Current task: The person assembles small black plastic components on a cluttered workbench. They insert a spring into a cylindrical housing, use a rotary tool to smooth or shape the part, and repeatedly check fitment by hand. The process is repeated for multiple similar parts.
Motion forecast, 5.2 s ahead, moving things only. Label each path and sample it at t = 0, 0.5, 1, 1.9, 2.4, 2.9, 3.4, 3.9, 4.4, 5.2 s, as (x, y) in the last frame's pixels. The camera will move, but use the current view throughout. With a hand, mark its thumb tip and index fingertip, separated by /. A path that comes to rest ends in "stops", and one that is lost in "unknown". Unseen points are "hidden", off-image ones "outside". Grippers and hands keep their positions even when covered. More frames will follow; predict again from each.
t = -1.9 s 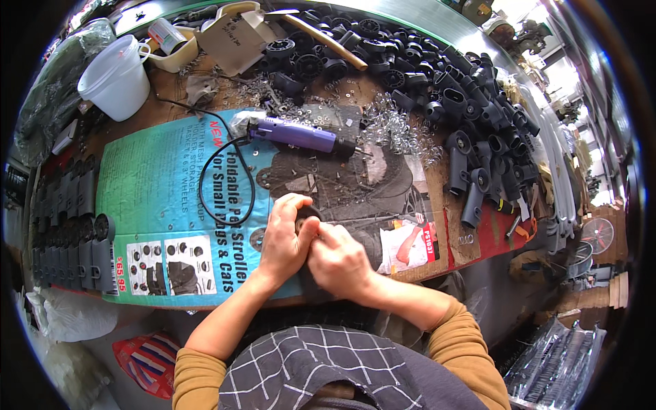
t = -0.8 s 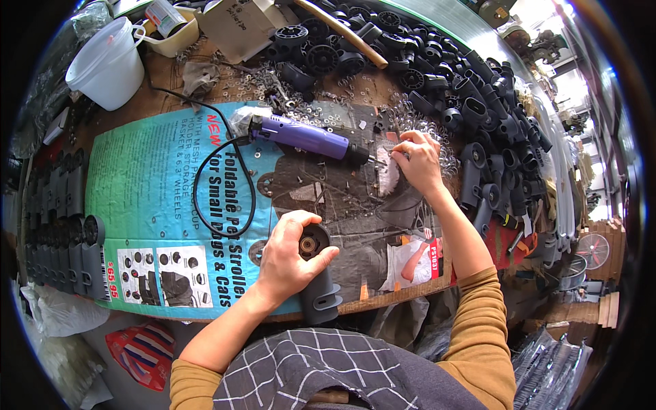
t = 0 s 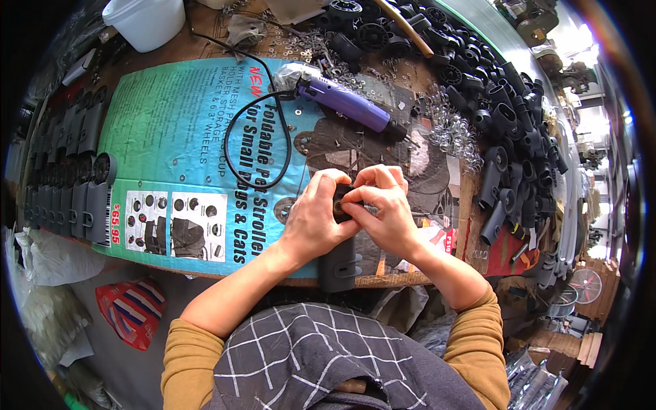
purple electric screwdriver: (345, 104) (345, 104) (345, 104) (345, 104) (342, 100) (413, 123) (491, 191) (490, 199) (472, 235) (449, 228)
left hand: (357, 219)/(344, 177) (364, 219)/(342, 180) (364, 219)/(347, 182) (359, 211)/(351, 201) (360, 209)/(352, 199) (359, 204)/(348, 198) (358, 206)/(351, 196) (360, 210)/(354, 197) (354, 208)/(347, 198) (347, 206)/(354, 177)
right hand: (347, 208)/(347, 203) (409, 126)/(417, 125) (410, 118)/(416, 118) (370, 158)/(367, 149) (361, 125)/(362, 91) (390, 166)/(409, 121) (517, 196)/(484, 146) (502, 215)/(479, 152) (476, 261)/(451, 166) (427, 273)/(420, 162)

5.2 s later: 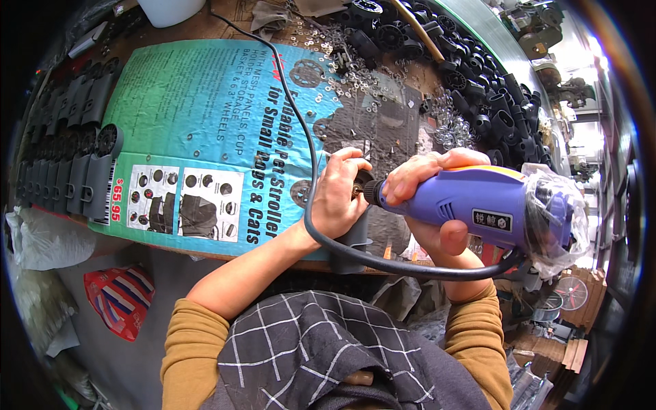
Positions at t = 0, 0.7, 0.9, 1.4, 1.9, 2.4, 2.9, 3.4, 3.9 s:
purple electric screwdriver: (474, 203) (320, 69) (327, 75) (341, 75) stops
black plastic joint housing: (351, 228) (344, 224) (345, 219) (528, 114) hidden hidden hidden hidden hidden
black plastic joint housing: (99, 171) (99, 171) (99, 171) (99, 171) (103, 160) (229, 175) (354, 193) (366, 198) (366, 198)
metal coil spring: hidden hidden hidden hidden hidden hidden hidden (451, 115) (401, 126)
left hand: (358, 193)/(367, 165) (360, 188)/(361, 169) (353, 177)/(354, 157) (370, 134)/(360, 107) (117, 150)/(99, 137) (239, 183)/(221, 102) (370, 191)/(342, 133) (400, 143)/(389, 110) (392, 123)/(389, 110)
right hand: (460, 239)/(444, 150) (328, 87)/(347, 62) (331, 96)/(345, 64) (535, 123)/(530, 121) (501, 120)/(500, 112) (323, 215)/(312, 172) (416, 159)/(423, 144) (456, 112)/(452, 107) (414, 139)/(411, 125)

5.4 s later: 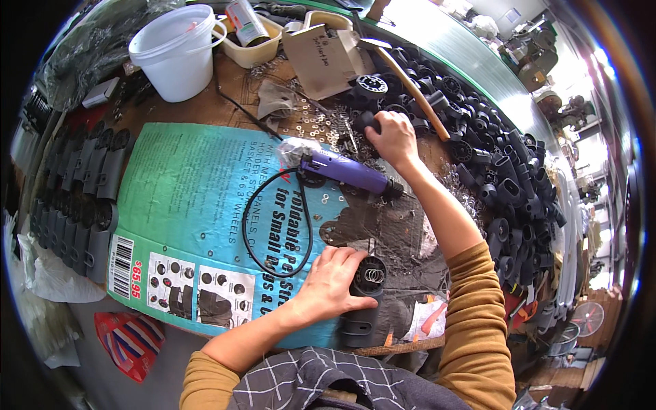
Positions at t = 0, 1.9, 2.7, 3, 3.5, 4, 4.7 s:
black plastic joint housing: (363, 302) (363, 310) (393, 335) (374, 313) (361, 313) (360, 311) (356, 315)
black plastic joint cap with socket: (370, 122) (374, 272) (407, 317) (388, 281) (364, 280) stops
left hand: (371, 302)/(362, 251) (371, 280)/(351, 267) (404, 337)/(389, 295) (376, 301)/(370, 250) (374, 288)/(369, 261) (377, 291)/(372, 263) (376, 286)/(367, 250)
right hand: (368, 131)/(379, 120) (370, 284)/(373, 260) (384, 326)/(395, 301) (379, 285)/(385, 274) (416, 200)/(415, 199) (399, 169)/(405, 168) (365, 274)/(369, 272)

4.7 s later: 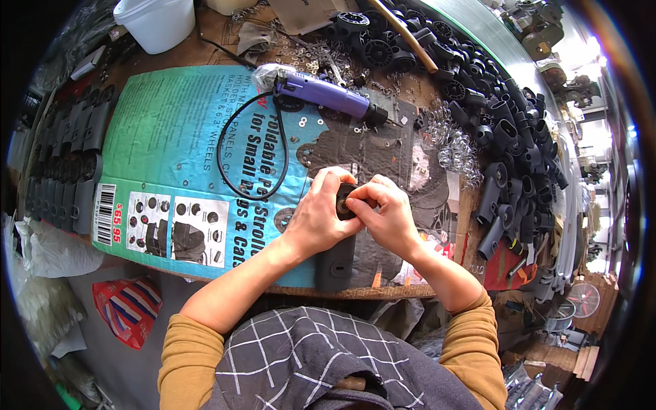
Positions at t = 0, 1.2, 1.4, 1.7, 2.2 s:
purple electric screwdriver: (328, 96) (322, 95) (318, 91) (350, 150) (461, 169)
black plastic joint cap with socket: (346, 202) (354, 197) stops
left hand: (362, 218)/(350, 176) (364, 211)/(356, 205) (365, 210)/(356, 205) (366, 207)/(357, 200) (365, 206)/(356, 200)
right hand: (349, 204)/(353, 202) (346, 121)/(353, 96) (344, 115)/(338, 83) (373, 185)/(369, 144) (433, 164)/(456, 138)

